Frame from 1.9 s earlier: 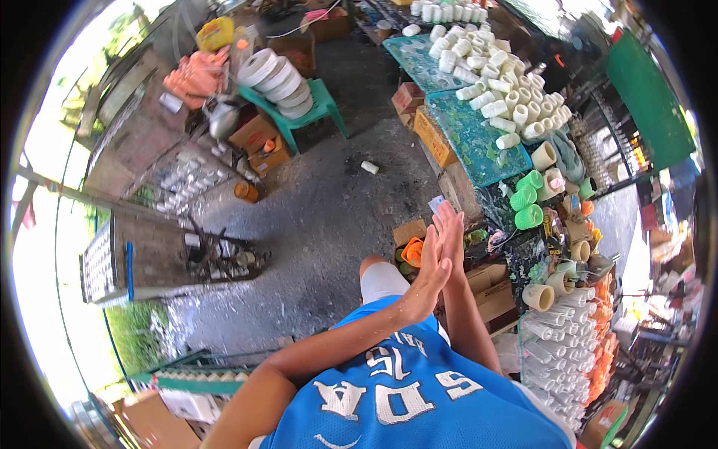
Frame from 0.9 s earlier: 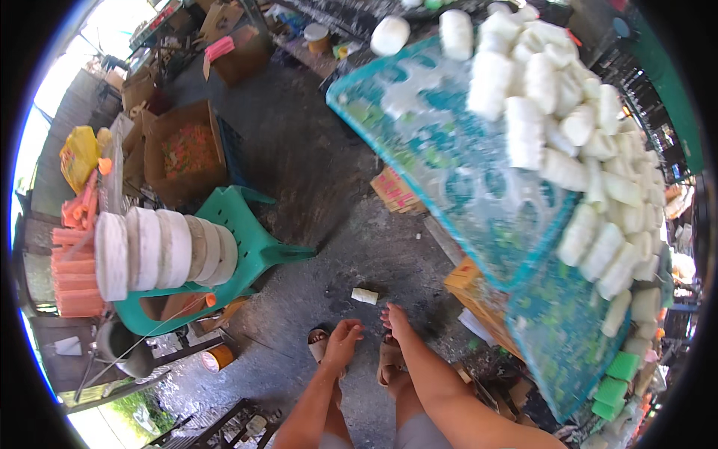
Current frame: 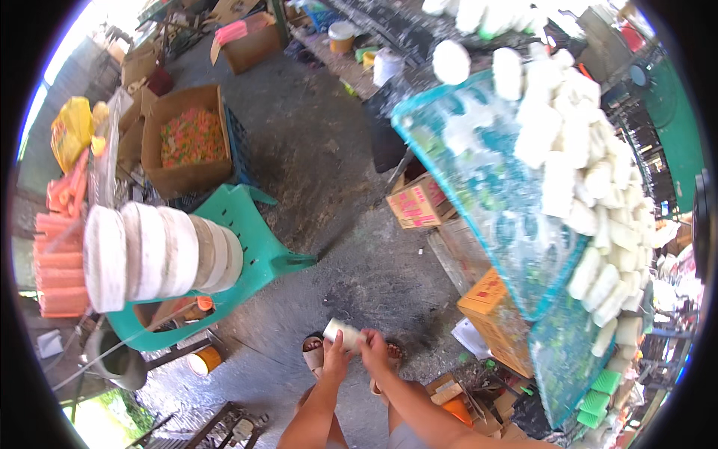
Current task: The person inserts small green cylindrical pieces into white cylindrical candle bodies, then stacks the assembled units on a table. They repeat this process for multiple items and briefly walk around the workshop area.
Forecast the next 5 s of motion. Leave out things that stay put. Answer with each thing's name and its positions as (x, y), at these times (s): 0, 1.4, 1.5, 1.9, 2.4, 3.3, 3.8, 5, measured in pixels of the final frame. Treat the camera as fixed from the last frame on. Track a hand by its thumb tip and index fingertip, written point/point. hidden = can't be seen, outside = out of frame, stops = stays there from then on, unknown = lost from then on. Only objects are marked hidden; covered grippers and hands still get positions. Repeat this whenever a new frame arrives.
white cylindrical candle body: (344, 335) (546, 375) (592, 416) (569, 409) (626, 398) (592, 396) (541, 406) (604, 341)
left hand: (341, 330)/(342, 329) (542, 299)/(528, 278) (562, 307)/(556, 283) (588, 397)/(589, 372) (618, 359)/(602, 343) (600, 365)/(589, 334) (586, 391)/(574, 386) (575, 447)/(570, 428)
right hand: (358, 338)/(362, 331) outside/(598, 376) (584, 437)/(626, 378) (586, 432)/(615, 374) unknown

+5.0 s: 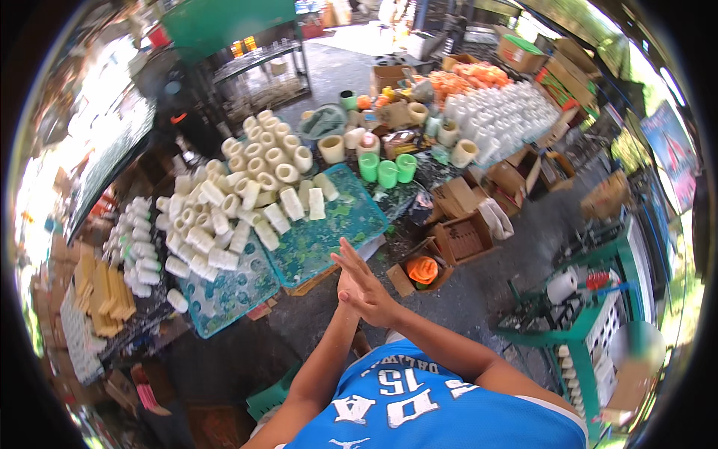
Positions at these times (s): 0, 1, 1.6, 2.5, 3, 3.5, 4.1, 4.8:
left hand: (340, 263)/(350, 248) (525, 272)/(522, 274) (572, 222)/(571, 226) (617, 186)/(616, 190) (636, 188)/(636, 192) (618, 140)/(618, 142) (582, 94)/(581, 95) (541, 54)/(539, 55)
right hand: (339, 299)/(334, 272) (552, 308)/(540, 305) (578, 256)/(572, 254) (626, 216)/(622, 214) (635, 195)/(632, 194) (621, 145)/(617, 145) (587, 94)/(584, 96) (536, 56)/(534, 58)

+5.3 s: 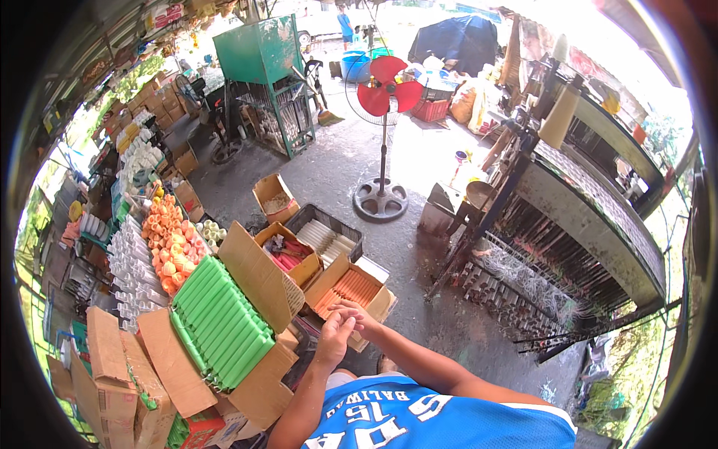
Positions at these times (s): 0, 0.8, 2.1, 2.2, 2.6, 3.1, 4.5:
left hand: (351, 318)/(358, 313) (364, 211)/(368, 209) (302, 126)/(304, 127) (289, 131)/(291, 132) (247, 146)/(246, 151) (267, 89)/(269, 91) (356, 49)/(357, 51)
right hand: (337, 312)/(329, 308) (389, 208)/(384, 214) (310, 127)/(309, 133) (299, 127)/(298, 132) (267, 144)/(270, 149) (304, 105)/(304, 109) (373, 59)/(371, 63)

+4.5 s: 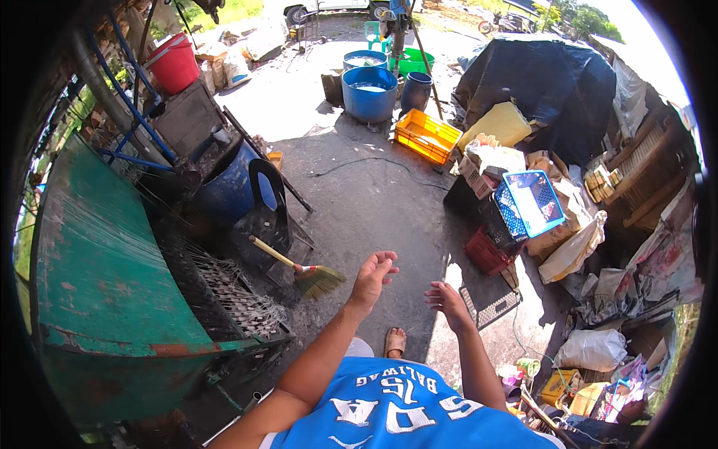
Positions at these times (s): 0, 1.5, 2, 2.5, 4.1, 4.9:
left hand: (388, 260)/(393, 255) (301, 64)/(304, 65) (283, 48)/(285, 49) (266, 47)/(267, 49) outside outside
right hand: (441, 285)/(430, 285) (326, 54)/(321, 61) (326, 45)/(324, 48) outside (330, 45)/(329, 47) (358, 24)/(359, 26)

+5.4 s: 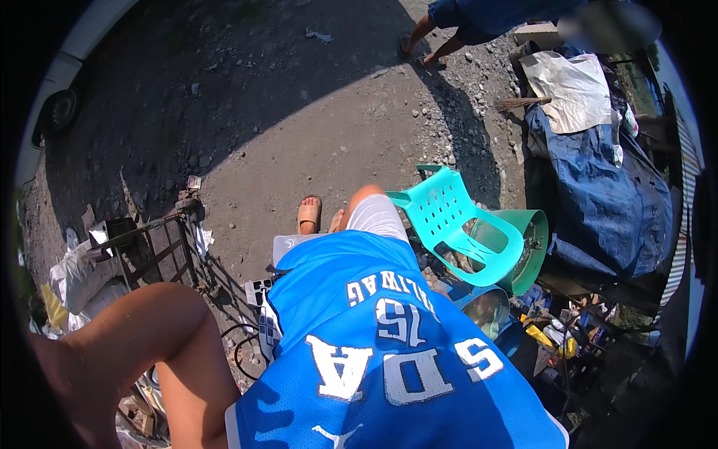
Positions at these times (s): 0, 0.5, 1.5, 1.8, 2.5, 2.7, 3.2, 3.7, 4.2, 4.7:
right hand: (424, 290)/(422, 293) (435, 163)/(432, 167) (426, 32)/(424, 39) outside outside outside outside outside outside outside

